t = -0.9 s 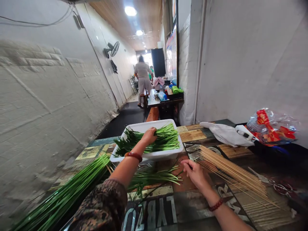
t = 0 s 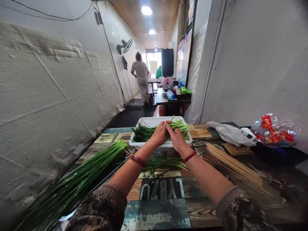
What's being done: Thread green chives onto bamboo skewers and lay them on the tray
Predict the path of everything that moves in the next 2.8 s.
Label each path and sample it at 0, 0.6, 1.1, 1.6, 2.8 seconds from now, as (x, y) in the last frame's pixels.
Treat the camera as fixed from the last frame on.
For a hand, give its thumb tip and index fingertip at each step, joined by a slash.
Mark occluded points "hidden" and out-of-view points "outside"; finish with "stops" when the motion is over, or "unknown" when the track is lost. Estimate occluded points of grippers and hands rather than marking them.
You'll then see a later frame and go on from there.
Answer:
bunch of green chives: (161, 131) (161, 135) (156, 157) (163, 156) (163, 156)
left hand: (169, 131)/(172, 125) (158, 137)/(163, 131) (161, 162)/(161, 151) (166, 139)/(167, 140) (179, 133)/(180, 129)
right hand: (167, 124)/(165, 122) (189, 129)/(181, 128) (172, 177)/(168, 183) (155, 199)/(149, 200) (156, 195)/(150, 195)

